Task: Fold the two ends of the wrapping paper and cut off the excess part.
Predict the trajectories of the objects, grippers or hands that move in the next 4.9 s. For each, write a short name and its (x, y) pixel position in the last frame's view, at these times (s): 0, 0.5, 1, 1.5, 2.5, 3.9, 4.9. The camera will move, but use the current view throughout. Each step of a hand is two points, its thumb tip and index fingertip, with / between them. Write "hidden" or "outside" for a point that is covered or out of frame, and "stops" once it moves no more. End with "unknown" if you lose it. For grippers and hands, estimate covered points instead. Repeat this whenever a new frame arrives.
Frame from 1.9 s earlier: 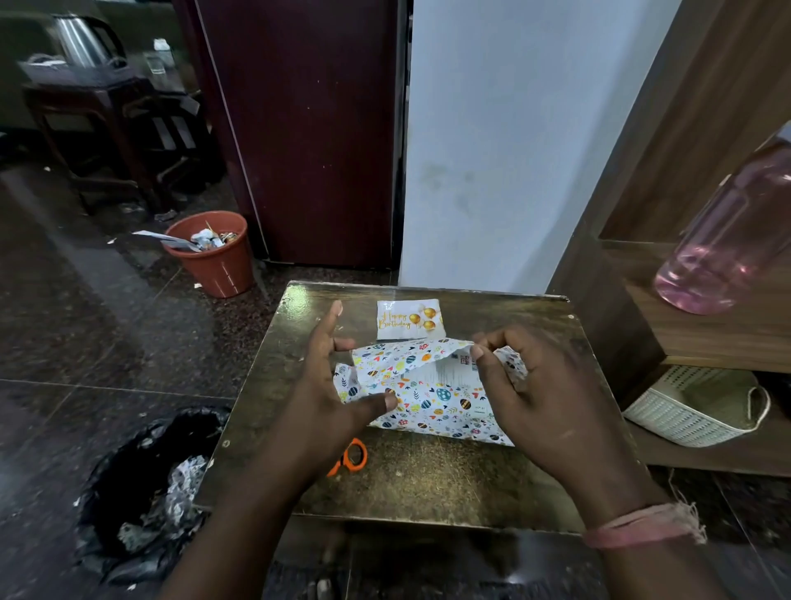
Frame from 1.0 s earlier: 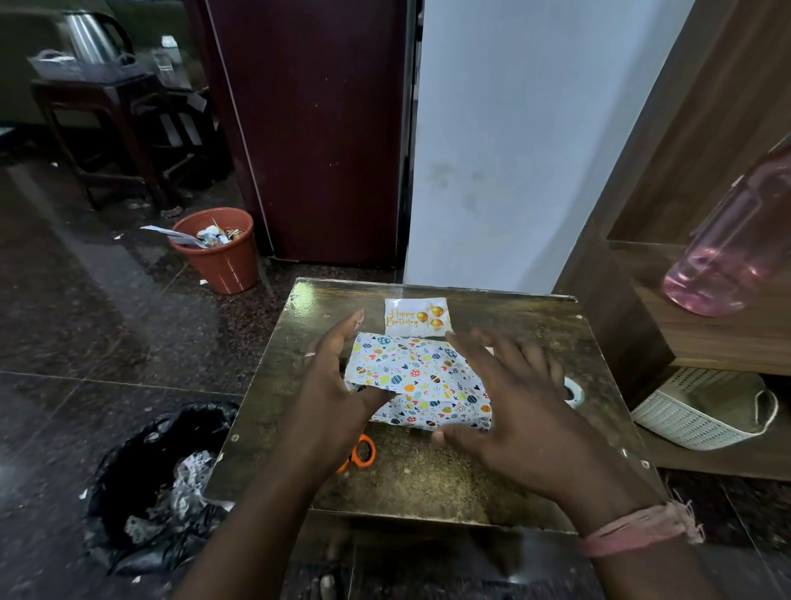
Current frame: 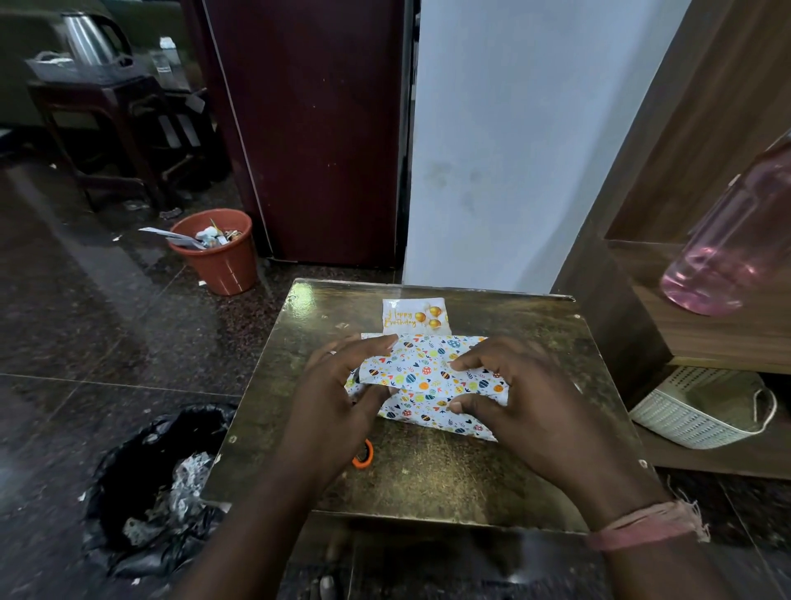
orange-handled scissors: (361, 454) (361, 454) (361, 454) (361, 454) (349, 463) (492, 266) (471, 352)
left hand: (385, 391)/(393, 343) (379, 389)/(387, 336) (380, 390)/(403, 341) (380, 394)/(399, 355) (351, 391)/(389, 359) (313, 353)/(325, 362) (406, 365)/(341, 338)
right hand: (449, 405)/(452, 369) (431, 395)/(437, 401) (434, 391)/(444, 396) (442, 428)/(435, 375) (362, 412)/(375, 435) (492, 314)/(490, 317) (502, 345)/(495, 375)

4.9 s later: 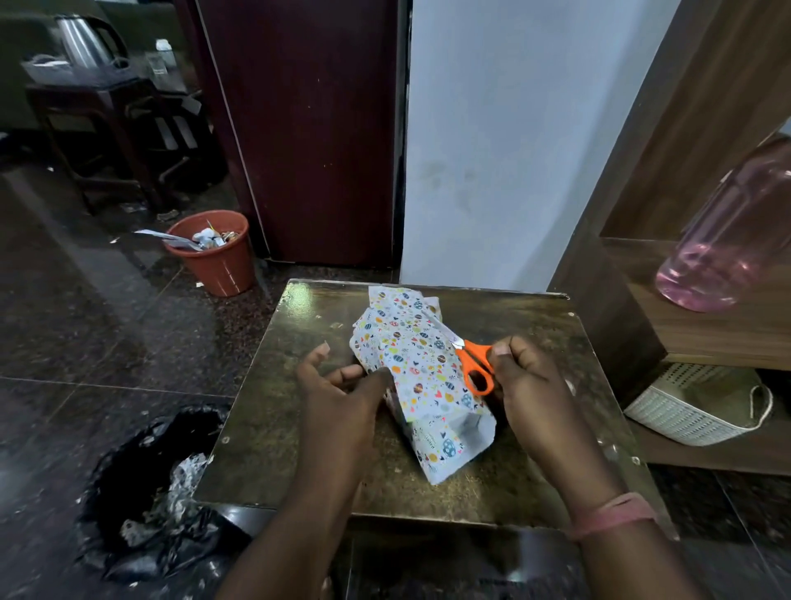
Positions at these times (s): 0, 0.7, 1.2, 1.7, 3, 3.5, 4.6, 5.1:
box in colorful patterned wrapping paper: (421, 382) (399, 370) (391, 370) (385, 389) (385, 409) (392, 417) (392, 386) (397, 380)
orange-handled scissors: (462, 350) (428, 365) (409, 380) (426, 382) (401, 515) (394, 493) (385, 453) (383, 446)
left hand: (398, 365)/(334, 338) (361, 343)/(362, 332) (375, 363)/(350, 344) (373, 384)/(342, 359) (368, 408)/(340, 385) (377, 425)/(349, 398) (371, 399)/(357, 376) (370, 392)/(350, 367)
right hand: (494, 343)/(487, 373) (460, 353)/(457, 385) (429, 375)/(443, 389) (443, 402)/(461, 438) outside/(378, 598) (370, 558)/(372, 569) (370, 501)/(373, 517) (363, 494)/(370, 511)

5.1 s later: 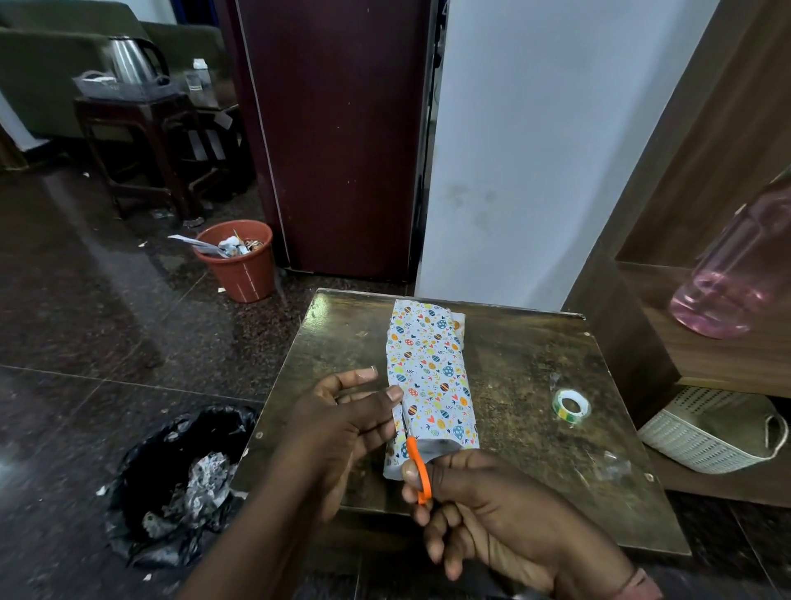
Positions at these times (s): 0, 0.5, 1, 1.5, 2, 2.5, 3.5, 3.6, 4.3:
box in colorful patterned wrapping paper: (430, 384) (435, 385) (432, 383) (433, 387) (433, 389) (432, 389) (432, 394) (431, 393) (412, 392)
orange-handled scissors: (412, 445) (420, 442) (414, 438) (423, 438) (427, 438) (427, 438) (434, 469) (436, 474) (428, 374)
left hand: (401, 395)/(379, 372) (411, 403)/(393, 377) (403, 392)/(386, 369) (411, 397)/(397, 375) (416, 401)/(397, 376) (407, 397)/(391, 373) (399, 391)/(380, 366) (395, 388)/(378, 366) (388, 374)/(377, 350)
right hand: (398, 485)/(402, 503) (399, 463)/(402, 489) (399, 472)/(404, 488) (406, 469)/(414, 491) (407, 465)/(418, 492) (408, 475)/(421, 496) (414, 505)/(424, 514) (430, 522)/(432, 523) (427, 400)/(422, 437)

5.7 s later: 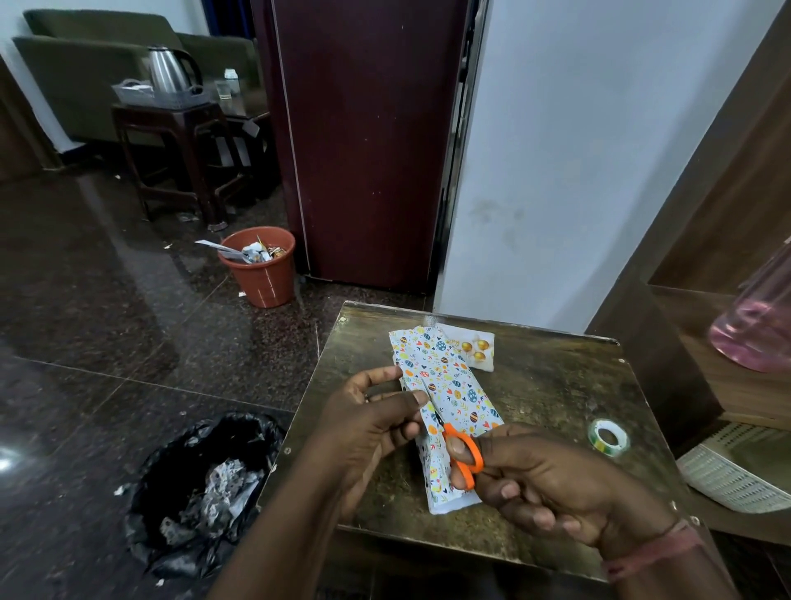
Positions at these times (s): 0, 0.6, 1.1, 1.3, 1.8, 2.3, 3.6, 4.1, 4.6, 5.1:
orange-handled scissors: (449, 432) (446, 434) (440, 433) (442, 433) (429, 410) (429, 419) (421, 395) (417, 395) (413, 395) (412, 388)
narrow strip of wrapping paper: hidden hidden hidden hidden (403, 425) (408, 376) (387, 375) (385, 366) (377, 368) (375, 364)
left hand: (426, 398)/(403, 371) (429, 404)/(407, 373) (423, 403)/(405, 376) (425, 406)/(410, 378) (412, 383)/(396, 365) (409, 388)/(393, 367) (414, 389)/(402, 369) (406, 379)/(391, 362) (391, 376)/(377, 352) (399, 382)/(386, 360)
right hand: (446, 455)/(452, 490) (447, 462)/(446, 496) (437, 471)/(449, 491) (440, 466)/(449, 493) (429, 439)/(446, 466) (428, 451)/(442, 475) (420, 417)/(435, 443) (415, 421)/(433, 446) (419, 427)/(444, 440) (414, 418)/(439, 433)

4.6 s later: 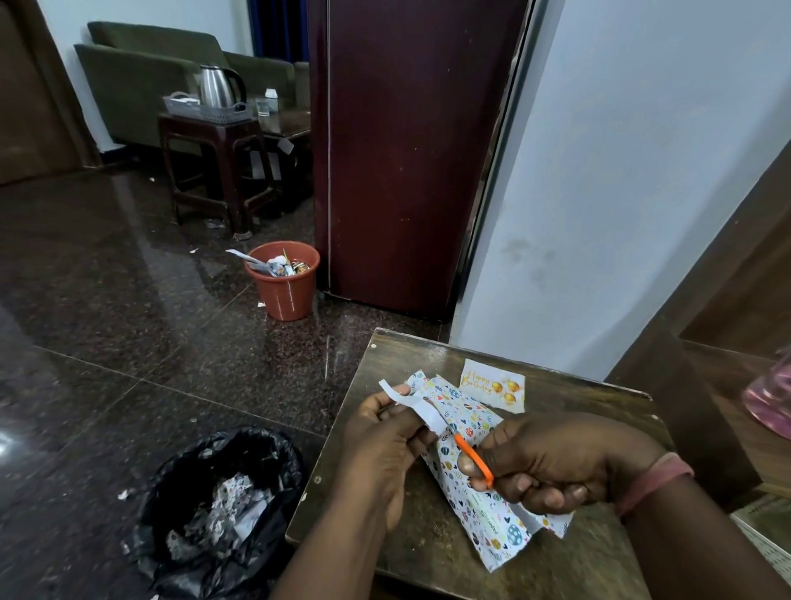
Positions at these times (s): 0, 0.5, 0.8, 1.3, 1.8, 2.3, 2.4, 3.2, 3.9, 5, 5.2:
orange-handled scissors: (460, 440) (457, 432) (470, 439) (559, 419) (645, 490) (611, 523) (618, 525) (724, 545) stops
narrow strip of wrapping paper: (415, 405) (413, 400) (420, 403) (381, 391) (422, 408) (435, 405) (446, 409) (525, 444) (540, 449) (544, 450) (532, 441)
left hand: (430, 414)/(415, 387) (437, 421)/(424, 397) (437, 425)/(423, 398) (406, 403)/(394, 376) (441, 412)/(428, 383) (455, 405)/(436, 370) (468, 414)/(446, 375) (533, 443)/(535, 429) (502, 452)/(537, 426) (523, 455)/(513, 415) (511, 451)/(502, 412)
right hand: (462, 473)/(488, 490) (457, 464)/(482, 481) (477, 475)/(504, 477) (543, 461)/(540, 476) (627, 532)/(630, 551) (620, 549)/(626, 574) (626, 506)/(635, 540) (546, 457)/(521, 423) (523, 449)/(529, 447) (539, 450)/(540, 447) (533, 455)/(524, 431)

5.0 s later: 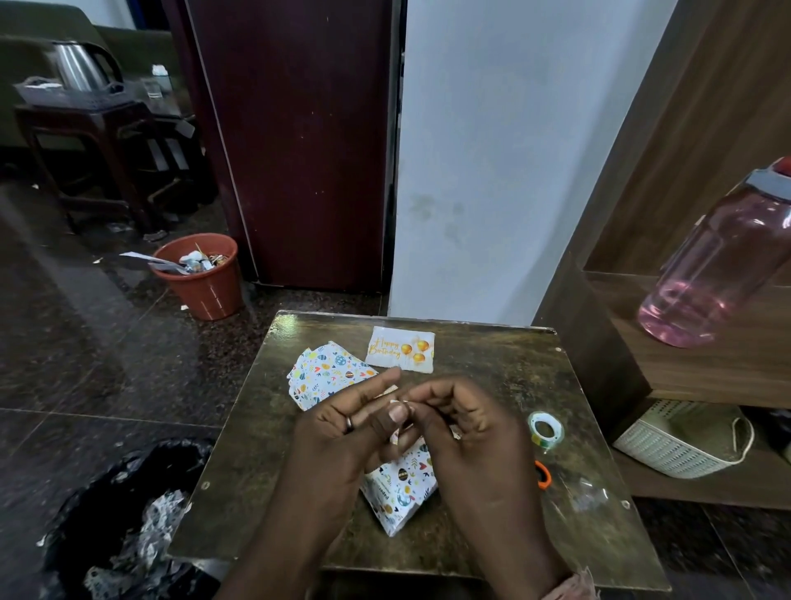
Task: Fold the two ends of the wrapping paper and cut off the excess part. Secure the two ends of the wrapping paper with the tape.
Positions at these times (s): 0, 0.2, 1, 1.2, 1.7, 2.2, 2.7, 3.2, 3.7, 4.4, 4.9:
box in colorful patterned wrapping paper: (372, 438) (372, 438) (372, 438) (372, 438) (372, 438) (372, 438) (372, 438) (372, 438) (368, 426) (388, 420) (394, 432)
narrow strip of wrapping paper: (402, 408) (385, 402) (409, 395) (405, 400) (397, 397) (410, 398) (511, 385) (516, 374) (504, 368) stops
left hand: (400, 415)/(397, 375) (387, 414)/(380, 375) (398, 404)/(383, 359) (401, 409)/(386, 369) (392, 410)/(377, 363) (400, 413)/(379, 334) (365, 401)/(355, 342) (347, 392)/(355, 359) (304, 376)/(286, 343) (296, 389)/(308, 364) (363, 430)/(364, 387)
right hand: (418, 406)/(410, 404) (409, 413)/(390, 392) (419, 402)/(406, 388) (418, 403)/(406, 397) (410, 409)/(396, 383) (404, 406)/(404, 361) (510, 380)/(496, 366) (529, 381)/(536, 366) (351, 533)/(403, 375) (426, 447)/(416, 411) (451, 466)/(451, 470)

